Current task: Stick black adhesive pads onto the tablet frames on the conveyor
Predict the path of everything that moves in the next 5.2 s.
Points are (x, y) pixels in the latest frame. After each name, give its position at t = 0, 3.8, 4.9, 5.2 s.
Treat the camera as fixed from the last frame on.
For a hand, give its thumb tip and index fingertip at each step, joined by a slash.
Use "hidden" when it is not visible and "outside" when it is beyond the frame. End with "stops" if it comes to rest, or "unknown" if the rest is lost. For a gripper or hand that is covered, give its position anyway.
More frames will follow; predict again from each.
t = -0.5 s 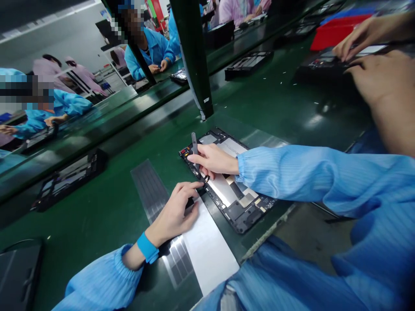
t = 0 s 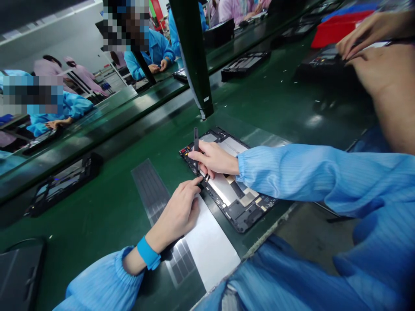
black tweezers: (196, 145) (207, 142) hidden hidden
right hand: (189, 155)/(195, 156) (201, 150)/(212, 153) unknown

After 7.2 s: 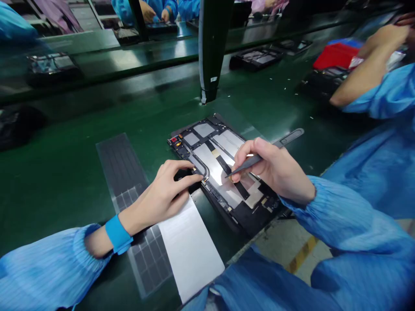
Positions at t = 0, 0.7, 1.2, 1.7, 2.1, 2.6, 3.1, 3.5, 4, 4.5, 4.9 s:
black tweezers: (265, 154) (247, 153) (230, 161) (228, 163) (230, 163) (234, 157) (216, 152) (189, 180) (208, 160) (229, 158) (228, 179)
left hand: (184, 185)/(203, 177) (184, 186)/(202, 179) (185, 186)/(202, 182) (185, 184)/(202, 181) (186, 187)/(203, 182) (184, 188)/(203, 183) (163, 187)/(170, 186) (171, 195)/(169, 192) (171, 192)/(170, 191) (186, 196)/(187, 197) (186, 204)/(188, 209)
right hand: (253, 136)/(240, 164) (221, 162)/(226, 163) (206, 175)/(213, 174) (205, 177)/(213, 178) (207, 178)/(216, 178) (209, 169)/(219, 168) (191, 175)/(199, 171) (173, 198)/(180, 195) (181, 183)/(196, 182) (204, 170)/(217, 176) (204, 182)/(213, 187)

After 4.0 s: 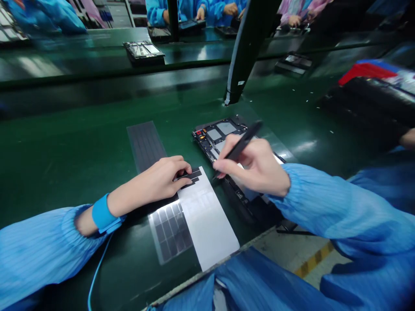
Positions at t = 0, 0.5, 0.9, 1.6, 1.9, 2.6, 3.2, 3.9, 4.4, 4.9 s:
black tweezers: (237, 149) (254, 153) (251, 171) (173, 159) (149, 147) (147, 140) (144, 120) (216, 136) (216, 132) (220, 131)
left hand: (191, 179)/(189, 178) (207, 183)/(209, 183) (206, 190)/(209, 194) (152, 170)/(152, 167) (146, 162)/(144, 160) (146, 162)/(143, 155) unknown
right hand: (210, 167)/(222, 169) (228, 161)/(240, 168) (227, 171)/(235, 177) (155, 177)/(167, 175) (136, 157)/(144, 160) (134, 150)/(144, 153) (123, 124)/(139, 132) (207, 146)/(216, 154) (208, 141)/(217, 151) (210, 135)/(213, 144)

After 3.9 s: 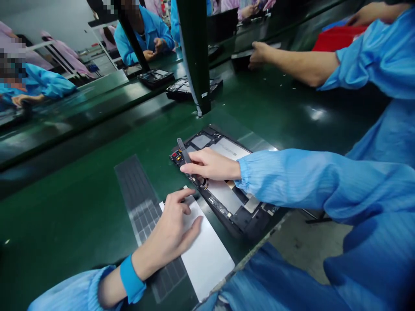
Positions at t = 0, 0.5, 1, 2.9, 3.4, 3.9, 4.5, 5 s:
black tweezers: (186, 156) (187, 152) (191, 150) (226, 117) (221, 119) (219, 123) (221, 116) (295, 147)
open black tablet frame: (226, 180) (226, 180) (226, 180) hidden (59, 166) outside stops
open black tablet frame: (192, 88) (192, 88) (192, 88) (192, 88) (192, 88) (150, 109) (188, 142) (245, 193)
left hand: (195, 217)/(191, 218) (195, 216)/(196, 223) (197, 217)/(200, 218) (120, 116)/(122, 124) unknown
right hand: (180, 169)/(192, 173) (181, 164)/(194, 169) (181, 157)/(188, 163) (221, 109)/(224, 123) (215, 116)/(221, 129) (213, 120)/(220, 132) (211, 117)/(217, 125) (264, 161)/(268, 168)

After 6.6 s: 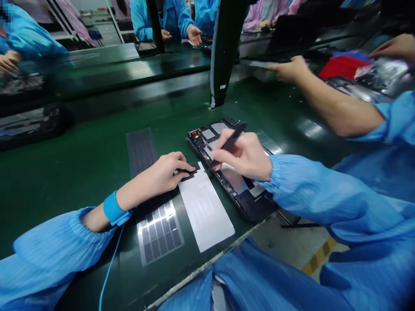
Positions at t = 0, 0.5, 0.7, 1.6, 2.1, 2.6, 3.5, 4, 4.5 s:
black tweezers: (227, 147) (240, 149) (237, 149) (157, 142) (159, 140) (156, 123) (211, 133) (213, 132) (214, 128)
left hand: (191, 173)/(196, 172) (194, 177)/(204, 169) (194, 180)/(207, 172) (151, 156)/(149, 153) (156, 161)/(151, 157) unknown
right hand: (208, 155)/(218, 156) (222, 151)/(232, 160) (219, 155)/(228, 161) (148, 148)/(153, 148) (146, 142)/(155, 146) (142, 115)/(156, 125) (202, 134)/(207, 141) (203, 132)/(209, 139) (204, 127)/(210, 135)

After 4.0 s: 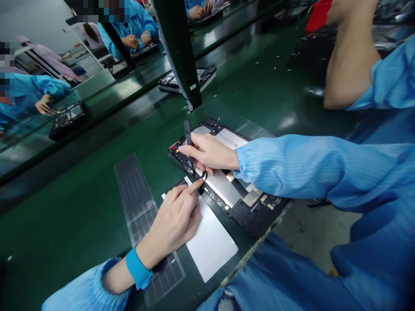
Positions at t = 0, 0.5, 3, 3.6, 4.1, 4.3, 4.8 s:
black tweezers: (190, 145) (191, 140) hidden hidden (300, 186) (260, 168) (180, 167)
open tablet frame with silver rim: (189, 79) (189, 79) (152, 100) (146, 120) (215, 169) stops
left hand: (195, 206)/(198, 210) (197, 212)/(200, 217) (179, 204)/(192, 193) (173, 193)/(178, 180) (177, 193)/(183, 184) (180, 193)/(184, 186) (178, 193)/(177, 191)
right hand: (179, 149)/(188, 153) (179, 143)/(188, 149) (155, 111)/(159, 109) (150, 127)/(152, 132) (280, 193)/(304, 205) (233, 154)/(243, 191) (174, 185)/(180, 182)

